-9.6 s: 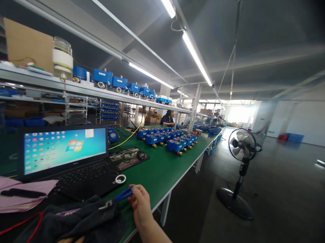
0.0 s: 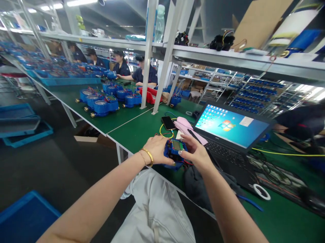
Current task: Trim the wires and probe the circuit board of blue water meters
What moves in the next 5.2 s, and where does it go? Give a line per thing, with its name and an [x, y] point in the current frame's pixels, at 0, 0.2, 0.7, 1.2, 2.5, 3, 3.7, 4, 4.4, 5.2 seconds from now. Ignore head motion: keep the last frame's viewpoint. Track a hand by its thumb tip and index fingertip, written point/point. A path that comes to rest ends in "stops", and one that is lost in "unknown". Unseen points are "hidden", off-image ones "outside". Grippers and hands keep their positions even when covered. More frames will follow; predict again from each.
blue-handled wire cutters: [248, 201] [248, 201] [248, 201] [248, 201] [248, 201] [243, 195] [301, 184] [194, 176] [174, 166] [179, 178]
left hand: [174, 164]/[170, 142] [178, 165]/[169, 143] [167, 145]/[168, 146] [168, 145]/[169, 147] [162, 139]/[159, 142] unknown
right hand: [178, 152]/[180, 136] [181, 153]/[181, 136] [184, 154]/[182, 137] [183, 155]/[182, 138] [211, 163]/[209, 153] [243, 206]/[242, 205] [305, 186]/[294, 211] [204, 171]/[199, 185] [177, 155]/[176, 169] [184, 170]/[183, 183]

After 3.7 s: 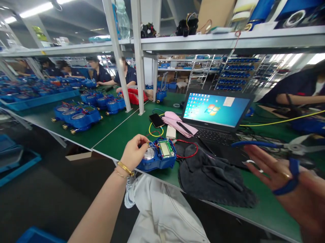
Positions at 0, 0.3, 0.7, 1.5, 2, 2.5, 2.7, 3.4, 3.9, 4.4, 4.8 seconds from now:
blue-handled wire cutters: [284, 157] [180, 177] [161, 169] [167, 183] [207, 173] [231, 167] stops
red cable with gray probe tip: [186, 148] [186, 148] [186, 148] [186, 148] [186, 148] [177, 144] [180, 138] [208, 140] [180, 133] [172, 136] [171, 136]
left hand: [149, 145]/[149, 144] [148, 145]/[149, 144] [147, 146]/[150, 145] [147, 143]/[147, 141] [165, 151]/[159, 135] [165, 157]/[159, 137] [163, 147]/[160, 142] [189, 151]/[188, 168] [172, 158]/[161, 143] [171, 163]/[162, 143] [173, 164]/[163, 144]
right hand: [288, 158]/[284, 186] [188, 170]/[186, 187] [160, 158]/[164, 172] [168, 173]/[171, 187] [226, 164]/[223, 164] [173, 139]/[173, 138] [179, 134]/[175, 132] [190, 151]/[186, 151] [173, 146]/[173, 144] [169, 153]/[168, 151] [170, 153]/[168, 152]

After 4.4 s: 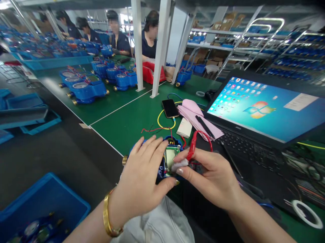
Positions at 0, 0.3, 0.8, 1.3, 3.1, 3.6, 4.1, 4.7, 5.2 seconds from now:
blue water meter with open circuit board: [158, 162] [159, 160] [159, 159] [159, 159] hidden hidden [165, 156] [161, 158] [158, 155]
red cable with gray probe tip: [191, 150] [188, 146] [186, 147] [185, 148] hidden hidden [198, 134] [187, 145] [183, 144]

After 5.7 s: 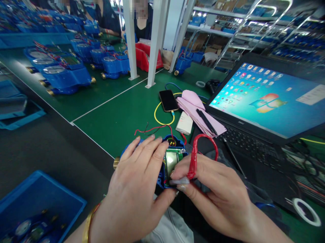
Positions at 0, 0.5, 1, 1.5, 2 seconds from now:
red cable with gray probe tip: [193, 161] [185, 162] [185, 161] [195, 152] [194, 158]
right hand: [180, 182]/[172, 180] [180, 184]/[171, 183] [178, 185]/[173, 186] [181, 173]/[179, 176] [179, 178]/[175, 179]

